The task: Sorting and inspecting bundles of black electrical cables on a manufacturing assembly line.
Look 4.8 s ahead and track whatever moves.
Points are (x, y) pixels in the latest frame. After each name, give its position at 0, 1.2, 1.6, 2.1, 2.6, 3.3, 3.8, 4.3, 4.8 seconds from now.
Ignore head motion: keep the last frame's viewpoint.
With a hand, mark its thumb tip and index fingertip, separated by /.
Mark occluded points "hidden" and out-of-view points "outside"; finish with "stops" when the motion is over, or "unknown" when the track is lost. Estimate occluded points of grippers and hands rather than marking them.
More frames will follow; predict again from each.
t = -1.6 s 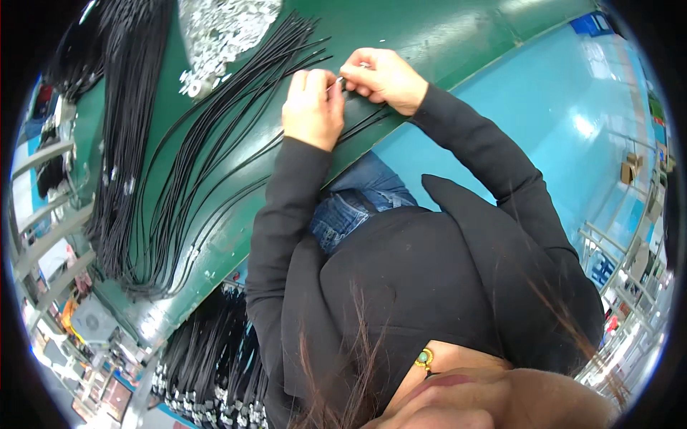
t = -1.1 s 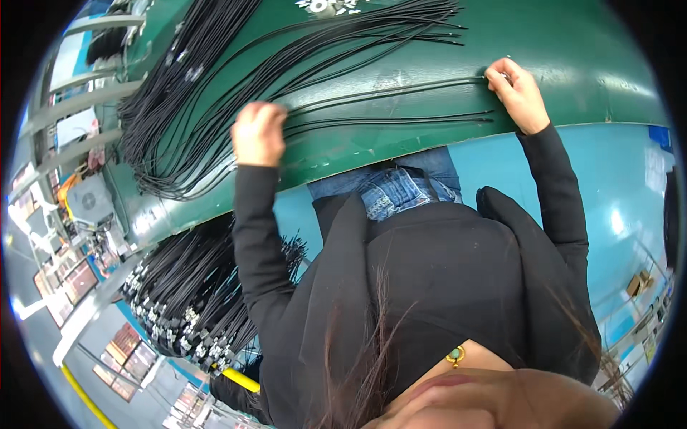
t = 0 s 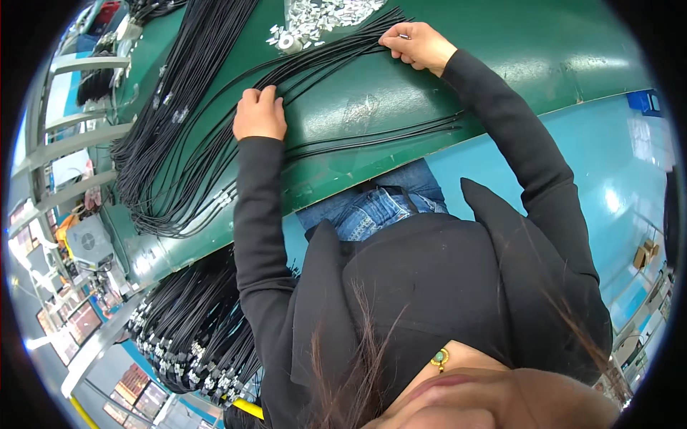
black cable pair: (289, 97) (303, 120) (304, 120) (306, 119) (310, 115) (312, 111) (315, 114) (317, 112) (325, 104)
handful of small metal sleeves: (404, 39) (439, 72) (433, 86) (442, 84) (446, 80) (440, 80) (435, 82) (443, 82) (461, 73)
left hand: (283, 96)/(280, 88) (399, 73)/(400, 66) (397, 71)/(400, 65) (402, 72)/(401, 67) (403, 70)/(402, 66) (399, 80)/(406, 71) (413, 74)/(412, 60) (420, 70)/(416, 59) (316, 107)/(313, 106)
right hand: (389, 44)/(383, 45) (427, 49)/(423, 50) (413, 56)/(413, 61) (428, 54)/(419, 61) (429, 47)/(425, 61) (418, 48)/(418, 64) (416, 54)/(413, 64) (424, 60)/(422, 66) (440, 67)/(441, 70)

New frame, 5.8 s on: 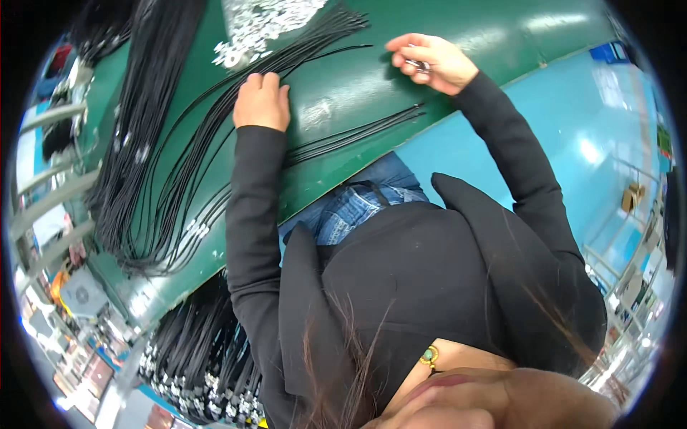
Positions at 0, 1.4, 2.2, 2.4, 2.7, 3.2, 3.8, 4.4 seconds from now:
black cable pair: (255, 99) (262, 114) (274, 115) (273, 113) (274, 114) (273, 115) (265, 117) (276, 118)
handful of small metal sleeves: (419, 66) (407, 68) (395, 69) (406, 70) (408, 54) (406, 71) (406, 56) (392, 60)
left hand: (286, 88)/(277, 84) (341, 65)/(342, 60) (366, 63)/(366, 55) (359, 61)/(359, 54) (361, 63)/(359, 57) (356, 63)/(356, 58) (357, 64)/(357, 59) (368, 72)/(369, 63)
right hand: (401, 44)/(391, 51) (387, 44)/(380, 46) (377, 50)/(367, 53) (391, 46)/(379, 50) (391, 54)/(381, 51) (391, 51)/(380, 52) (383, 58)/(378, 54) (374, 71)/(369, 65)

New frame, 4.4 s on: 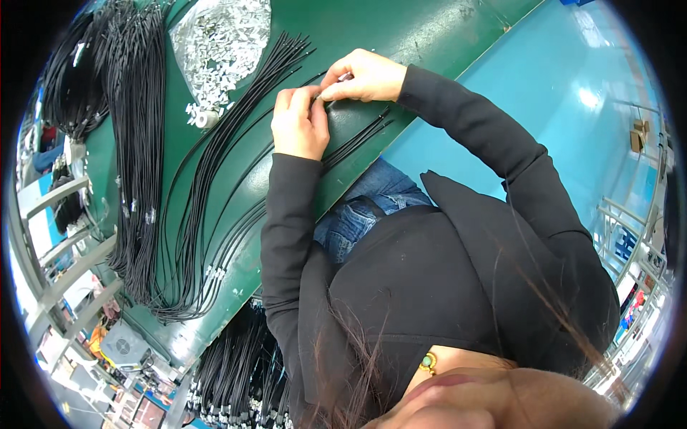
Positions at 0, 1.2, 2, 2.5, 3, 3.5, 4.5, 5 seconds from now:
black cable pair: (255, 163) (247, 178) (249, 191) (249, 191) hidden hidden hidden hidden
black cable pair: hidden hidden (209, 184) (220, 181) (254, 178) (254, 171) stops
handful of small metal sleeves: (346, 77) (372, 73) (394, 71) (386, 75) (380, 80) (372, 86) (355, 85) (369, 88)
left hand: (324, 98)/(322, 89) (239, 187)/(237, 186) (215, 194)/(207, 193) (241, 162)/(234, 157) (324, 97)/(316, 94) (320, 95)/(318, 91) (329, 106)/(330, 100) (324, 94)/(320, 89)
right hand: (330, 95)/(325, 88) (349, 82)/(355, 84) (374, 75)/(377, 77) (358, 65)/(359, 66) (353, 67)/(355, 68) (344, 71)/(345, 74) (336, 103)/(344, 91) (343, 71)/(338, 77)

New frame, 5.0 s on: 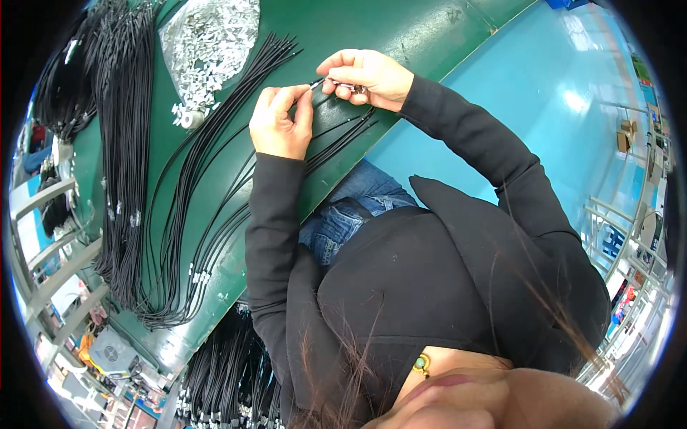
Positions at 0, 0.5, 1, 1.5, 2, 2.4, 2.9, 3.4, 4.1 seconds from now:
black cable pair: (240, 172) (245, 172) (229, 189) (221, 199) (258, 175) (256, 187) (256, 187) hidden hidden
black cable pair: hidden hidden hidden (225, 143) (225, 143) (225, 143) (206, 171) (217, 165) (182, 205)
handful of small metal sleeves: (355, 89) (342, 92) (351, 79) (354, 81) (360, 98) (361, 78) (368, 77) (355, 77) (358, 71)
left hand: (310, 94)/(306, 90) (313, 95)/(311, 87) (285, 112)/(280, 112) (187, 250)/(184, 247) (188, 265)/(185, 263) (188, 253)/(182, 249) (285, 95)/(282, 86) (290, 99)/(289, 97) (206, 154)/(192, 151)
right hand: (329, 72)/(324, 77) (314, 84)/(321, 94) (321, 79)/(331, 83) (334, 93)/(342, 88) (346, 112)/(353, 103) (350, 102)/(359, 98) (339, 62)/(332, 66) (330, 64)/(326, 63) (336, 59)/(332, 58)

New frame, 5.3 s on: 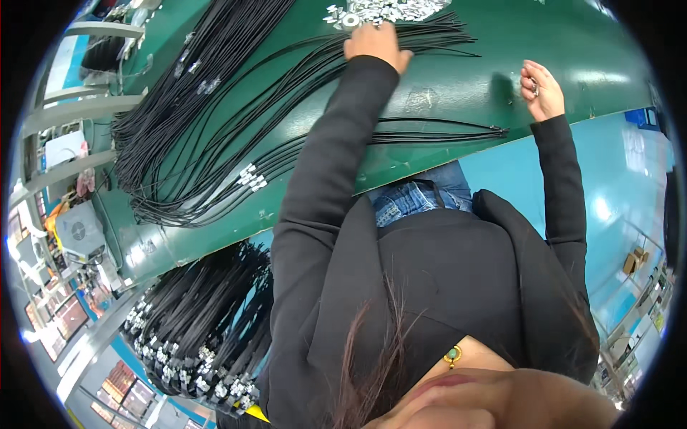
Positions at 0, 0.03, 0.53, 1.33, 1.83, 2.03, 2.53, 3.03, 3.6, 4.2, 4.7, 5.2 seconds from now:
black cable pair: hidden hidden (293, 110) (327, 85) (341, 78) (326, 105) (373, 93) (377, 91) (398, 91) (399, 86) stops
handful of small metal sleeves: (535, 88) (537, 91) (490, 104) (479, 100) (474, 98) (473, 98) (498, 96) (499, 98) (491, 96) (496, 104) (498, 104) (503, 105)
left hand: (397, 50)/(388, 41) (401, 49)/(391, 40) (382, 59)/(371, 56) (314, 82)/(315, 80) (325, 78)/(321, 70) (445, 88)/(437, 77) (439, 75)/(442, 73) (437, 77)/(440, 75) (476, 84)/(472, 80) stops
right hand: (523, 63)/(519, 59) (527, 66)/(523, 61) (477, 80)/(474, 76) (466, 80)/(461, 78) (462, 82)/(456, 80) (459, 81)/(452, 78) (491, 73)/(484, 70) (495, 75)/(487, 73) (480, 80)/(472, 82) (491, 79)/(480, 79) stops

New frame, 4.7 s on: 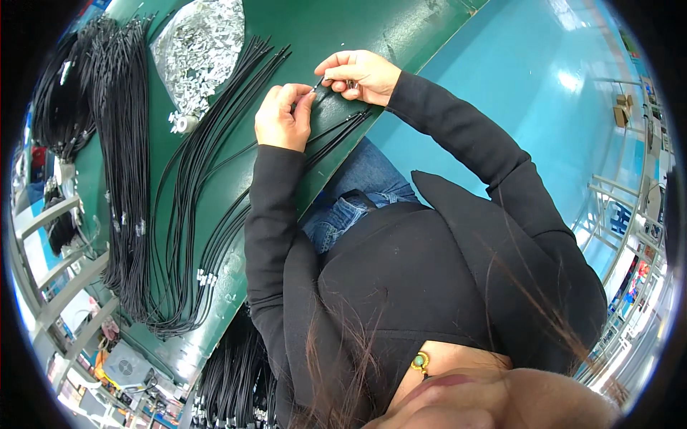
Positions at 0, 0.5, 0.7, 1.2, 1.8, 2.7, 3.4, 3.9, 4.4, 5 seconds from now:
black cable pair: (234, 159) (235, 156) (236, 156) (242, 161) (233, 171) (218, 223) (231, 207) (231, 207) hidden hidden
black cable pair: hidden hidden hidden hidden hidden hidden hidden (209, 177) (206, 198) (229, 172)
handful of small metal sleeves: (351, 84) (354, 82) (354, 82) (337, 71) (358, 77) (383, 90) (358, 78) (351, 80) (343, 81) (351, 73)
left hand: (310, 94)/(307, 90) (308, 92)/(306, 87) (308, 92)/(305, 88) (316, 86)/(313, 82) (258, 141)/(256, 140) (207, 276)/(204, 275) (202, 190)/(191, 196) (221, 179)/(209, 179) (244, 90)/(240, 89) (300, 83)/(295, 81)
right hand: (324, 70)/(318, 74) (327, 70)/(320, 72) (326, 72)/(320, 74) (316, 77)/(316, 78) (340, 83)/(342, 82) (368, 97)/(373, 96) (339, 69)/(331, 70) (324, 67)/(324, 73) (321, 56)/(325, 71) (329, 55)/(323, 64)

